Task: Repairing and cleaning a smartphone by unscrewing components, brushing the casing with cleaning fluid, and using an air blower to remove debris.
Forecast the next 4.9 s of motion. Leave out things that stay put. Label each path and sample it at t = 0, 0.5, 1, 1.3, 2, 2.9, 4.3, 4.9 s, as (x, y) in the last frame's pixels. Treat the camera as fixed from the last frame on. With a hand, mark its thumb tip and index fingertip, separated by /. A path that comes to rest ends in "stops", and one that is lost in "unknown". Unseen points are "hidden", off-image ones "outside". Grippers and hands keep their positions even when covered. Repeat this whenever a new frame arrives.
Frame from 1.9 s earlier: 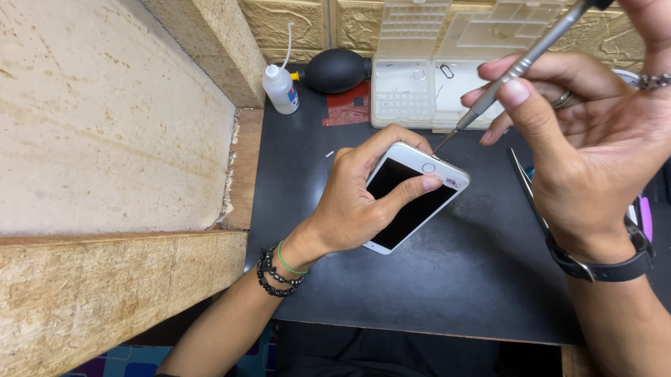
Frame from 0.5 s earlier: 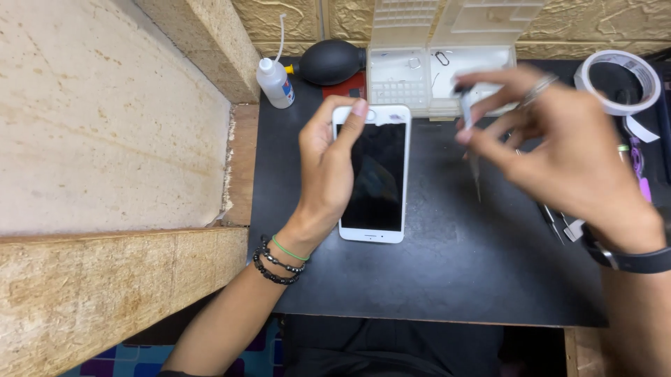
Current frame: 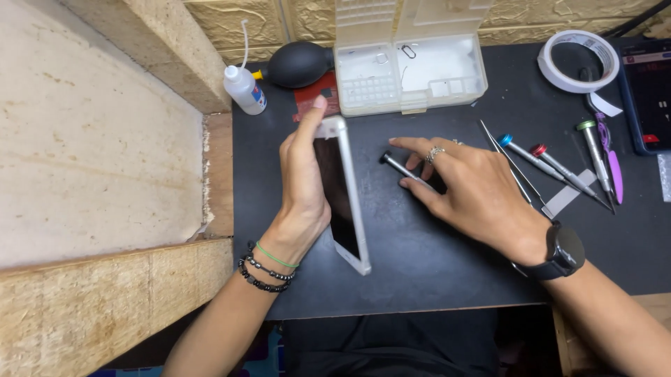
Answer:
silver iPhone with white front: (343, 195) (326, 202) (332, 203) (336, 199) (352, 184) (347, 176) (347, 183) (365, 207)
purple and black toothbrush: (605, 138) (605, 138) (605, 138) (605, 138) (605, 138) (602, 129) (592, 145) (483, 141)
left hand: (323, 100)/(344, 106) (290, 128)/(304, 158) (286, 137)/(302, 163) (283, 144)/(301, 166) (303, 125)/(339, 134) (303, 138)/(318, 145) (322, 131)/(358, 163) (347, 133)/(349, 195)
right hand: (405, 179)/(391, 141) (414, 183)/(407, 162) (406, 215)/(407, 188) (388, 243)/(392, 209) (407, 203)/(400, 200) (610, 148)/(614, 147) (604, 170)/(579, 147) (516, 150)/(496, 125)

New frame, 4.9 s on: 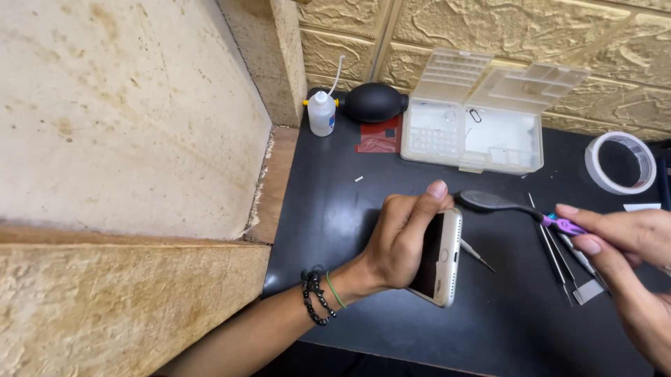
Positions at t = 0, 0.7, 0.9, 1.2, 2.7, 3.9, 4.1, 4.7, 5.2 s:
silver iPhone with white front: (438, 257) (434, 251) (432, 243) (420, 229) (418, 232) (419, 223) (422, 224) (418, 239) (412, 232)
silver screwdriver with black cap: (468, 248) (468, 248) (468, 248) (446, 284) hidden (602, 244) stops
purple and black toothbrush: (556, 222) (549, 234) (550, 250) (484, 264) (558, 226) (531, 255) (527, 256) (522, 220) (487, 246)
left hand: (440, 185)/(420, 240) (440, 182)/(413, 228) (437, 176)/(413, 228) (417, 166)/(417, 217) (418, 170)/(419, 226) (417, 160)/(402, 211) (411, 156)/(400, 204) (411, 159)/(422, 235) (408, 156)/(416, 222)
right hand: (584, 237)/(567, 209) (573, 250)/(551, 223) (585, 253)/(559, 239) (459, 303)/(476, 265) (576, 241)/(565, 220) (553, 256)/(539, 246) (545, 260)/(533, 243) (534, 223)/(536, 218) (499, 249)/(502, 246)

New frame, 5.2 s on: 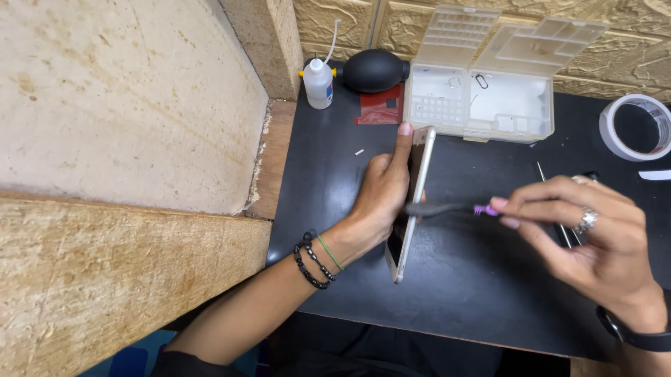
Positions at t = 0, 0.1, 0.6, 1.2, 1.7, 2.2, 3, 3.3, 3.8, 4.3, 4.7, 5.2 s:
silver iPhone with white front: (411, 202) (410, 198) (409, 194) (409, 190) (417, 179) (465, 154) (488, 181) (453, 189) (449, 188) (445, 192) (440, 185) (441, 188)
purple and black toothbrush: (486, 210) (488, 214) (487, 206) (481, 238) (523, 198) (554, 205) (593, 188) (521, 180) (513, 177) (497, 211) (528, 193) (495, 202)
left hand: (406, 123)/(416, 193) (403, 119)/(404, 181) (398, 120)/(416, 188) (394, 121)/(417, 192) (387, 119)/(418, 143) (445, 185)/(403, 105) (488, 224)/(499, 150) (425, 127)/(525, 165) (425, 126)/(515, 164) (421, 124)/(504, 157) (413, 117)/(500, 151) (415, 120)/(496, 153)
right hand: (501, 217)/(504, 214) (504, 215)/(507, 210) (501, 218)/(501, 211) (497, 238)/(495, 230) (486, 255)/(506, 202) (491, 208)/(546, 265) (612, 203)/(572, 189) (539, 191)/(531, 175) (523, 185)/(524, 167) (512, 216)/(509, 194) (533, 204)/(531, 187) (507, 217)/(503, 194)

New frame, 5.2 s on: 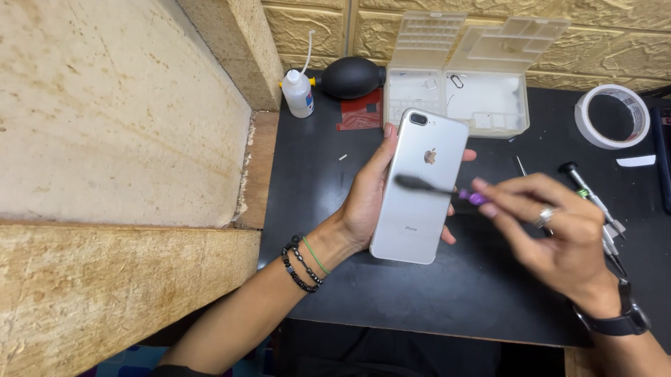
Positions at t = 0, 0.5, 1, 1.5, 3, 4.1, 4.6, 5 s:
silver iPhone with white front: (419, 186) (415, 182) (413, 182) (413, 179) (422, 201) (415, 214) stops
purple and black toothbrush: (473, 197) (462, 225) (480, 208) (473, 211) (529, 221) (502, 215) (487, 219) (504, 236)
left hand: (389, 123)/(470, 149) (381, 118)/(467, 145) (378, 118)/(461, 145) (374, 118)/(459, 143) (432, 196)/(417, 142) (416, 194)/(399, 171) (400, 173)/(407, 158) (395, 154)/(384, 154)
right hand: (485, 211)/(479, 189) (477, 226)/(471, 205) (487, 213)/(491, 197) (480, 215)/(485, 205) (531, 225)/(536, 217) (505, 217)/(513, 211) (496, 220)/(497, 217) (519, 241)/(513, 233)

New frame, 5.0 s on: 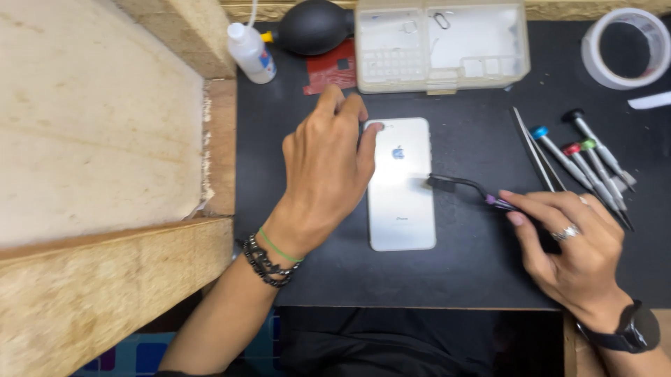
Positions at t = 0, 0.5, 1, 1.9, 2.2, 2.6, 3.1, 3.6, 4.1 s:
purple and black toothbrush: (498, 202) (515, 196) (511, 186) hidden hidden hidden hidden hidden hidden
small plastic needle-tip bottle with blue label: (252, 54) (248, 54) (269, 59) (429, 133) (456, 117) (479, 109) (477, 116) (476, 123) (475, 125)
left hand: (370, 119)/(357, 121) (274, 48)/(223, 46) (287, 49)/(246, 47) (456, 155)/(408, 121) (428, 161)/(423, 100) (348, 123)/(371, 101) (354, 133)/(371, 120) stops
right hand: (515, 206)/(508, 198) (535, 198)/(529, 190) (537, 191)/(531, 178) (457, 149)/(429, 125) (483, 118)/(456, 110) (504, 113)/(495, 88) (497, 118)/(495, 93) (494, 123)/(497, 95) (498, 124)/(494, 100)

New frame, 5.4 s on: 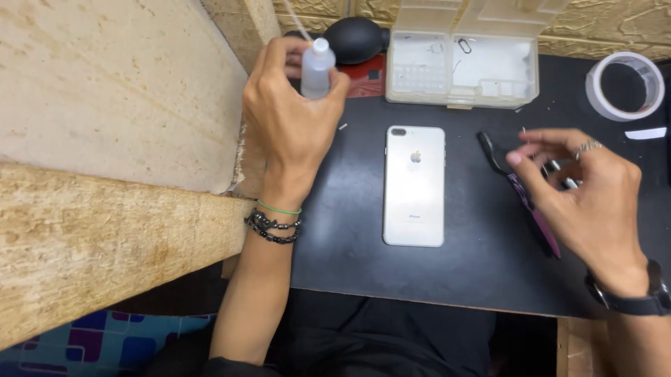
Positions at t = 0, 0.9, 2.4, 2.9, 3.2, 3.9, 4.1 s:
purple and black toothbrush: (518, 190) (516, 160) (476, 160) (463, 168) (480, 169) (486, 216) (481, 208)
small plastic needle-tip bottle with blue label: (318, 70) (301, 82) stops
left hand: (328, 77)/(309, 59) (329, 91)/(326, 83) (364, 134)/(386, 141) (366, 135)/(391, 138) (364, 135)/(388, 140) (365, 133)/(387, 140) (366, 132)/(390, 135)
right hand: (512, 157)/(521, 143) (530, 173)/(521, 155) (482, 177)/(477, 162) (475, 191)/(465, 173) (488, 190)/(480, 174) (502, 230)/(491, 213) (495, 227)/(485, 208)

